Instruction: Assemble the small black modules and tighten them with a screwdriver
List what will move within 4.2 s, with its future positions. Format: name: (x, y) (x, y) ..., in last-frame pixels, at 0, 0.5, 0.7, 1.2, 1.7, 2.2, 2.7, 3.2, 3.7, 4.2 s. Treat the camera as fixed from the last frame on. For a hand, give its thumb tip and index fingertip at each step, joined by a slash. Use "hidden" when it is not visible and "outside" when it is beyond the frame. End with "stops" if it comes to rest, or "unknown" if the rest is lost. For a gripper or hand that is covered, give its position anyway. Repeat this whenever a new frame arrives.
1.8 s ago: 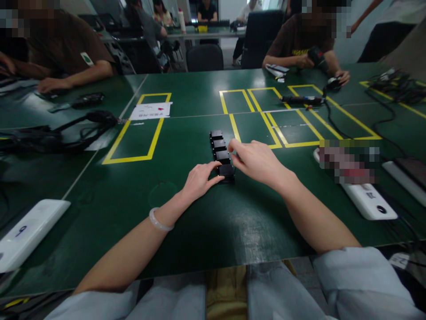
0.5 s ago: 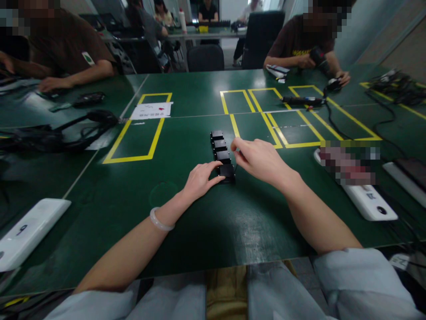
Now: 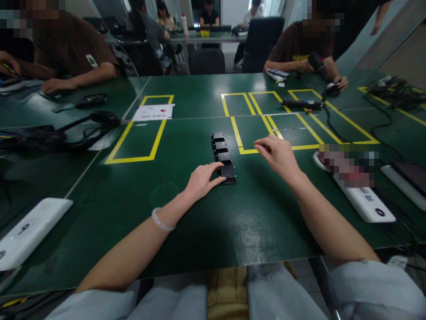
small blue-handled screwdriver: (255, 148) (249, 164) (248, 164) (254, 164) (250, 165) (250, 174) stops
black module cover: (228, 171) (228, 170) (228, 170) (228, 170) (228, 170) (228, 171) (226, 169) (226, 169) (227, 167) (241, 156)
right hand: (258, 146)/(255, 147) (254, 172)/(251, 166) (253, 173)/(250, 167) (257, 172)/(253, 173) (250, 175)/(250, 175) (242, 167)/(241, 161) (229, 168)/(229, 165) (229, 167)/(230, 166) (232, 165)/(233, 164) (243, 155)/(244, 155)

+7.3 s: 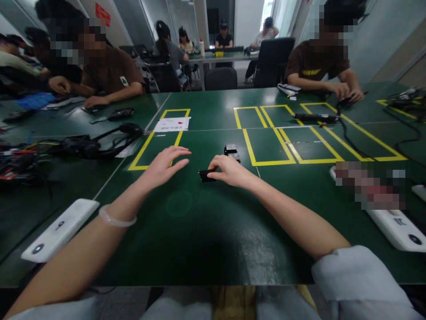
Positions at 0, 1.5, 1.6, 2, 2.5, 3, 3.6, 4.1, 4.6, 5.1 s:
black module cover: (207, 176) (133, 164) (134, 163) (142, 161) stops
small black module: (236, 171) (236, 171) (236, 171) (236, 171) (236, 171) (236, 171) (236, 171) (237, 171) (237, 172) (240, 188)
left hand: (186, 162)/(190, 155) (130, 165)/(130, 162) (130, 164)/(130, 161) (136, 162)/(136, 158) unknown
right hand: (209, 175)/(211, 174) (249, 194)/(243, 185) (256, 194)/(249, 186) (275, 191)/(269, 183) (276, 190)/(269, 184) (279, 189)/(273, 185) (277, 191)/(272, 185) (267, 196)/(263, 184) (260, 191)/(258, 182) (266, 186)/(260, 183)

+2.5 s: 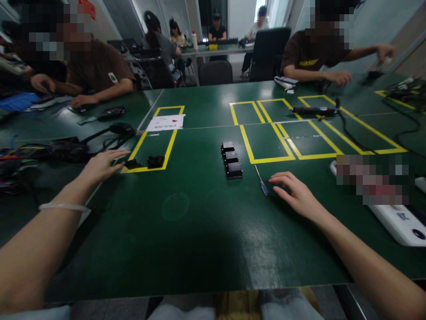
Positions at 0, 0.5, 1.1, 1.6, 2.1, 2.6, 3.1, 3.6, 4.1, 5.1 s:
small blue-handled screwdriver: (262, 182) (262, 182) (262, 182) (262, 182) (260, 180) (259, 175) (271, 165) (258, 171) (259, 175) (252, 170)
small black module: (234, 170) (234, 170) (234, 170) (235, 170) (235, 171) (239, 188) (239, 190) (240, 190) (240, 190) (237, 184)
right hand: (277, 189)/(270, 183) (280, 188)/(273, 183) (278, 189)/(272, 183) (267, 195)/(263, 182) (260, 190)/(258, 180) (266, 185)/(260, 181) (272, 171)/(269, 169) (254, 165)/(257, 169) (253, 170)/(255, 172) (246, 165)/(252, 167)

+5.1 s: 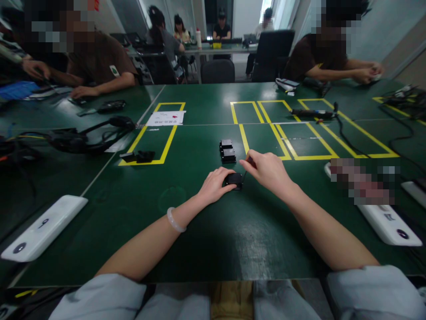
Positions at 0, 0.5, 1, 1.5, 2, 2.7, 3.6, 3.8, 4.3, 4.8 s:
small blue-handled screwdriver: (248, 166) (241, 163) (239, 165) (237, 162) (241, 165) stops
right hand: (242, 161)/(248, 164) (238, 155)/(242, 155) (238, 156)/(240, 157) (236, 156)/(238, 155) (240, 156)/(240, 155) stops

